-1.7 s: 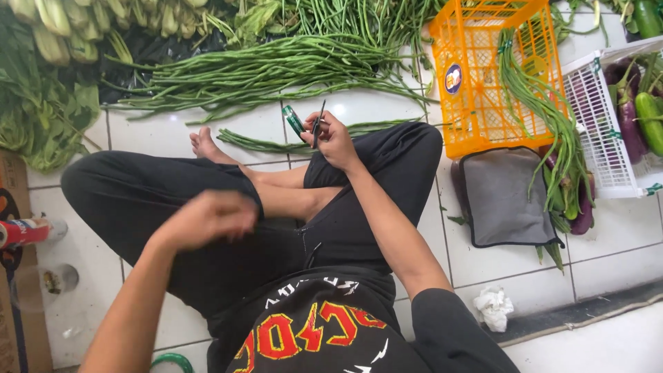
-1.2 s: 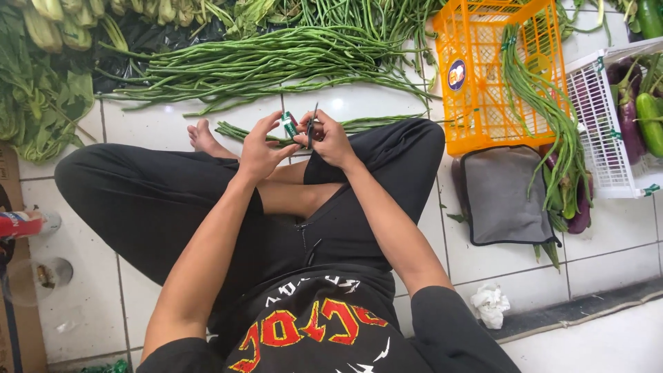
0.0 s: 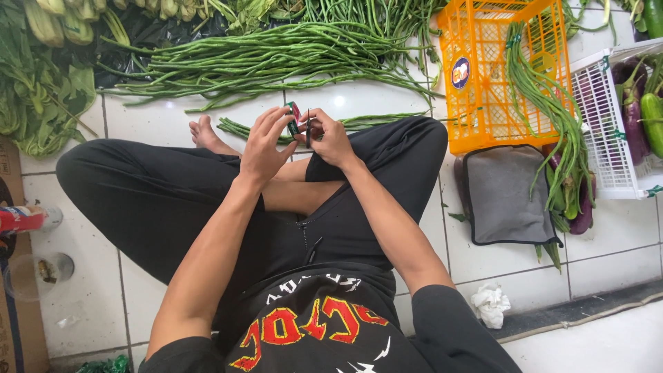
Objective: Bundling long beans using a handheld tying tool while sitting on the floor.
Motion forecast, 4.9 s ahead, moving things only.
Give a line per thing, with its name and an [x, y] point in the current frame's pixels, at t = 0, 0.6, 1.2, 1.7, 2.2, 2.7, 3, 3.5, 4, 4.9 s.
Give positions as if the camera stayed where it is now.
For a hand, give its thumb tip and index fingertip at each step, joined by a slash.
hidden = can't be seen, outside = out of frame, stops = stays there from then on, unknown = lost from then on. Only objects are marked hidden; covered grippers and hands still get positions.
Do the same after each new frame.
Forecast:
roll of green tape: [293, 117] [289, 126] [290, 128] [291, 128] [290, 130] [291, 122] [290, 125] [295, 130] [297, 139] [305, 139]
small black and orange scissors: [309, 130] [303, 136] [303, 138] [302, 139] [302, 139] [305, 128] [306, 126] [327, 114] [329, 113] [337, 109]
left hand: [296, 140]/[295, 114] [283, 128]/[284, 123] [285, 129]/[284, 121] [285, 130]/[284, 126] [280, 128]/[277, 128] [277, 126]/[273, 124] [277, 125]/[273, 122] [310, 153]/[286, 100] [303, 163]/[296, 116] [310, 158]/[305, 117]
right hand: [294, 137]/[301, 122] [292, 143]/[297, 128] [291, 145]/[296, 131] [291, 147]/[295, 132] [290, 143]/[297, 129] [293, 133]/[301, 123] [293, 130]/[303, 123] [301, 124]/[314, 117] [297, 127]/[315, 114] [308, 113]/[327, 108]

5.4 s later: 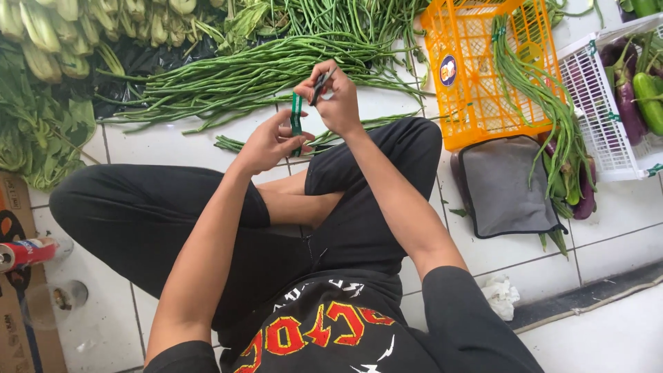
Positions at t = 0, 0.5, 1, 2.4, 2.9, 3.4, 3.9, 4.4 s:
roll of green tape: [295, 137] [286, 121] [279, 120] [280, 122] [278, 120] [278, 121] [278, 121] [284, 131]
small black and orange scissors: [320, 86] [308, 63] [294, 61] [300, 56] [302, 55] [302, 59] [304, 59] [311, 52]
left hand: [298, 143]/[304, 121] [293, 118]/[296, 97] [284, 117]/[284, 87] [285, 114]/[286, 99] [283, 116]/[286, 101] [284, 115]/[286, 100] [284, 115]/[282, 103] [290, 131]/[292, 118]
right hand: [298, 95]/[312, 87] [286, 71]/[299, 60] [271, 68]/[284, 57] [276, 63]/[289, 53] [278, 66]/[290, 55] [278, 65]/[293, 56] [280, 67]/[294, 58] [291, 60]/[302, 52]

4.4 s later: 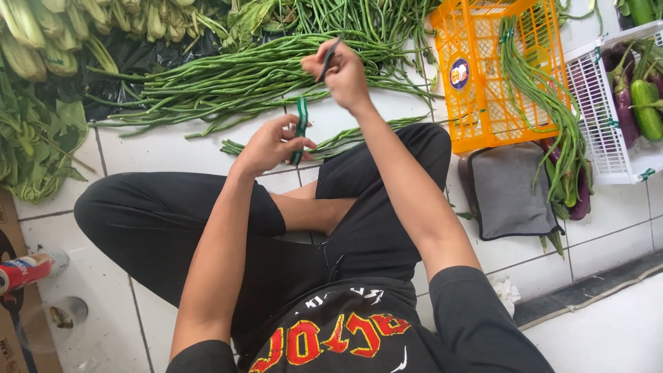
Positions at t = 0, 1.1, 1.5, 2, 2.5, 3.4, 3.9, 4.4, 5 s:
roll of green tape: [297, 142] [283, 126] [276, 123] [269, 124] [274, 125] [279, 131] [277, 131] [290, 123] [290, 124]
small black and orange scissors: [327, 60] [329, 111] [339, 106] [334, 103] [324, 106] [315, 110] [317, 131] [330, 108] hidden
strip of green tape: hidden hidden hidden hidden hidden [268, 97] [251, 91] [295, 108] [305, 120]
left hand: [304, 142]/[305, 129] [296, 136]/[289, 106] [291, 128]/[282, 100] [282, 128]/[274, 101] [288, 132]/[279, 102] [289, 133]/[281, 99] [284, 129]/[260, 93] [301, 139]/[301, 116] [298, 143]/[310, 124]
right hand: [306, 68]/[317, 60] [333, 141]/[330, 108] [348, 125]/[356, 121] [346, 122]/[340, 99] [337, 119]/[330, 102] [332, 118]/[325, 106] [332, 139]/[331, 128] [345, 117]/[344, 117] [301, 112]/[292, 86]

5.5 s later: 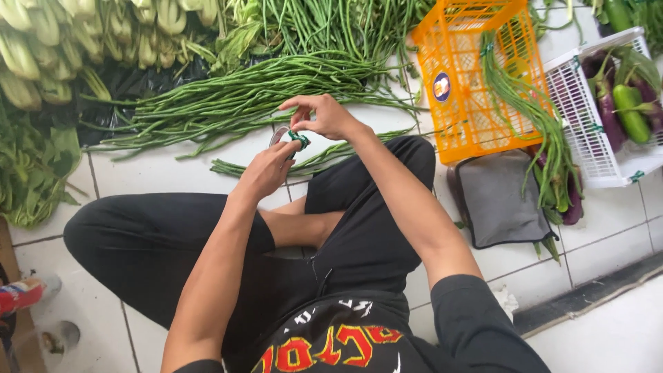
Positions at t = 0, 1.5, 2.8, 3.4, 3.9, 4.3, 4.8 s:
roll of green tape: [283, 141] [258, 151] stops
small bunch of long beans: [316, 161] [316, 161] [288, 153] [278, 174] [288, 185] [279, 189] [277, 190]
strip of green tape: [298, 138] [326, 114] [270, 126] [264, 140] [245, 126] [223, 109] [213, 113]
left hand: [292, 159]/[305, 141] [259, 178]/[223, 148] [274, 165]/[272, 122] [270, 150]/[281, 166] [257, 148]/[260, 176] [257, 149]/[263, 177] [246, 146]/[259, 176]
right hand: [292, 131]/[281, 108] [334, 118]/[347, 102] [274, 159]/[275, 153] [272, 173]/[270, 152] [263, 158]/[255, 139] [238, 170]/[231, 153] [231, 177]/[223, 155]

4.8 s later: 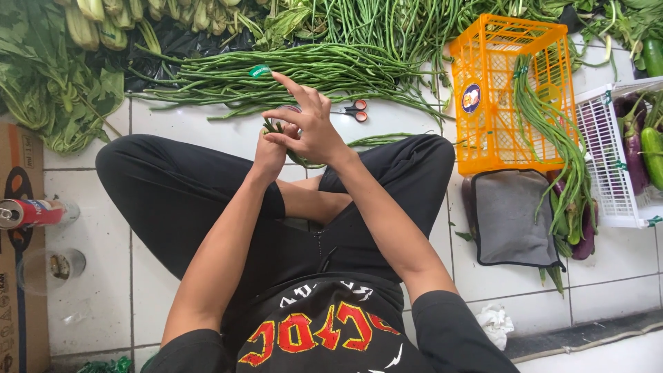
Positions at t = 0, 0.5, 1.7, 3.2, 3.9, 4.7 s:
strip of green tape: [259, 72] [288, 81] [290, 100] [284, 103] [276, 120] [291, 110]
left hand: [281, 111]/[287, 143] [265, 108]/[277, 140] [260, 109]/[281, 135] [275, 113]/[280, 148] [294, 124]/[308, 151] [222, 104]/[246, 134]
right hand: [262, 136]/[259, 113] [281, 135]/[293, 116] [274, 163]/[288, 128] [291, 152]/[294, 144] [288, 157]/[290, 156] [290, 149]/[292, 125]

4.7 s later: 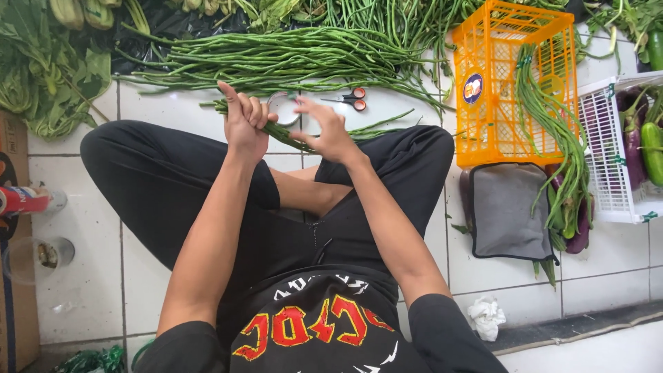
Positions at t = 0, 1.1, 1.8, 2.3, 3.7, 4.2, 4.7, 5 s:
small bunch of long beans: [297, 141] [288, 136] [296, 136] [290, 141] [285, 134] stops
strip of green tape: [291, 96] [274, 105] hidden hidden hidden hidden [289, 90] [280, 96]
left hand: [218, 89]/[244, 122] [221, 86]/[255, 94] [233, 88]/[255, 119] [246, 88]/[274, 121] [240, 86]/[263, 128] [225, 82]/[246, 123] [209, 80]/[247, 95] [205, 83]/[237, 110]
right hand: [290, 138]/[292, 113] [275, 110]/[296, 87] [270, 142]/[293, 87] [275, 145]/[281, 100] [285, 137]/[275, 117] [281, 141]/[275, 103] [291, 96]/[302, 65] [280, 102]/[294, 64]

